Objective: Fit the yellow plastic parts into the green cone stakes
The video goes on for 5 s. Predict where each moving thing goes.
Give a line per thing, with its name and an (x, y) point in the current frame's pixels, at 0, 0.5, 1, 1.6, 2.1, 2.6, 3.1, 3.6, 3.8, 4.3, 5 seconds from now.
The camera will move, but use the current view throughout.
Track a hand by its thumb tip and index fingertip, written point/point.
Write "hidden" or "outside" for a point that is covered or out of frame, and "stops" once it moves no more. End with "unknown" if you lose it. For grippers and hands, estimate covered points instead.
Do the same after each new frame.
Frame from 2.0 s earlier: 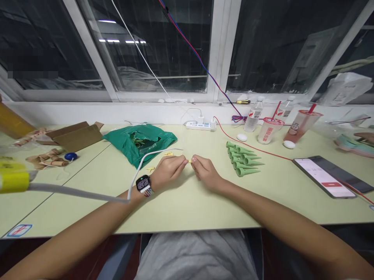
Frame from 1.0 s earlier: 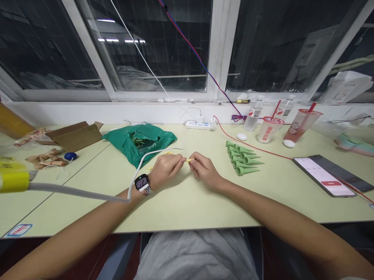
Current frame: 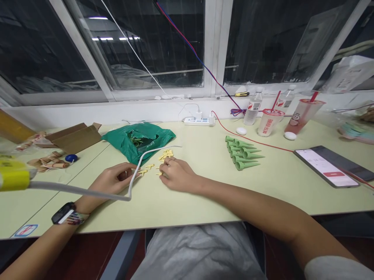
left hand: (142, 175)/(140, 173) (147, 172)/(146, 169) (151, 171)/(151, 166) (151, 164)/(151, 163) (187, 156)/(188, 154) (191, 158)/(190, 160) (191, 158)/(186, 170) (194, 154)/(186, 167) (193, 154)/(185, 167) (191, 157)/(184, 167) (190, 155)/(189, 162)
right hand: (161, 176)/(162, 173) (162, 171)/(162, 168) (164, 161)/(164, 161) (157, 154)/(157, 154) (187, 148)/(191, 155) (189, 149)/(195, 161) (189, 153)/(191, 167) unknown

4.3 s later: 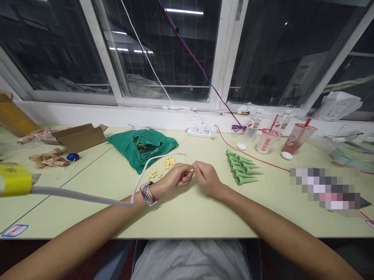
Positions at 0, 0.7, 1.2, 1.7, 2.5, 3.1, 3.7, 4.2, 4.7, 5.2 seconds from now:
small yellow plastic part: (192, 170) (193, 165) (192, 167) (192, 166) (189, 166) (196, 161) (194, 161) (192, 161) (193, 161) (190, 164)
left hand: (194, 167)/(186, 176) (193, 165)/(191, 172) (194, 166)/(184, 173) (194, 166)/(188, 176) (191, 164)/(188, 168) (186, 161)/(195, 162) (189, 164)/(194, 168) (187, 163)/(194, 164) (188, 164)/(194, 167) (188, 163)/(185, 172)
right hand: (192, 165)/(196, 176) (194, 161)/(198, 173) (194, 168)/(198, 175) (193, 165)/(197, 176) (194, 165)/(195, 173) (197, 160)/(199, 168) (197, 160)/(200, 169) (198, 160)/(200, 169) stops

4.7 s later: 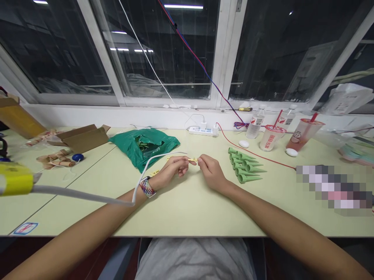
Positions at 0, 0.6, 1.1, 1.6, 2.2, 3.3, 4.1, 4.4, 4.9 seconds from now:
small yellow plastic part: (194, 159) (192, 162) (178, 184) (167, 183) (161, 178) hidden hidden hidden hidden
left hand: (190, 162)/(195, 165) (190, 161)/(186, 170) unknown
right hand: (199, 159)/(201, 168) (197, 162)/(200, 170) (179, 185)/(180, 186) (165, 184)/(167, 181) (160, 180)/(161, 175) (177, 165)/(175, 164) (201, 167)/(202, 168) (203, 162)/(204, 163) (201, 161)/(207, 174)

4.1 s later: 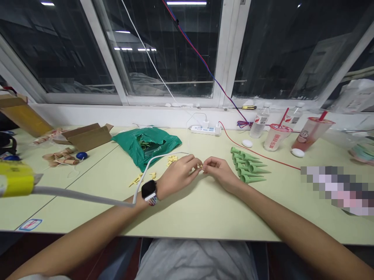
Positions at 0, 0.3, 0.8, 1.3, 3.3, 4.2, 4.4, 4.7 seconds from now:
left hand: (201, 169)/(201, 169) (204, 165)/(201, 164) (201, 168)/(201, 162) (201, 168)/(200, 168) (205, 164)/(203, 173) (204, 167)/(202, 170) stops
right hand: (202, 167)/(204, 168) (205, 162)/(206, 163) (202, 160)/(209, 173) (202, 160)/(210, 173) (204, 156)/(210, 168) (203, 156)/(207, 169) (201, 161)/(208, 168) (201, 164)/(211, 169)

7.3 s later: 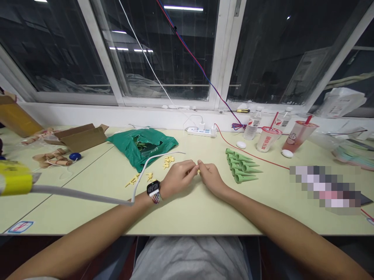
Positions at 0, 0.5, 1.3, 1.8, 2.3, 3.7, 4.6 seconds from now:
small yellow plastic part: (198, 170) (200, 169) (196, 164) (196, 164) (199, 164) (149, 180) hidden
left hand: (199, 168)/(194, 177) (200, 170)/(196, 173) (196, 159)/(190, 169) stops

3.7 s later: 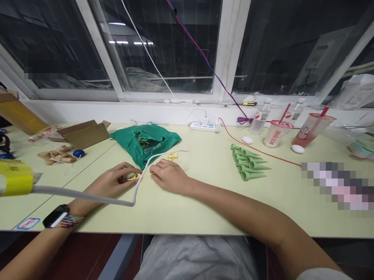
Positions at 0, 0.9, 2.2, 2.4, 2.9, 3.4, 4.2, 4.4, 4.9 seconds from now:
right hand: (152, 175)/(152, 176) (176, 162)/(171, 157) (202, 161)/(204, 160) (202, 158)/(204, 160) (201, 153)/(204, 167) (203, 154)/(202, 167) (199, 161)/(201, 169) (201, 161)/(201, 167) (203, 156)/(207, 166)

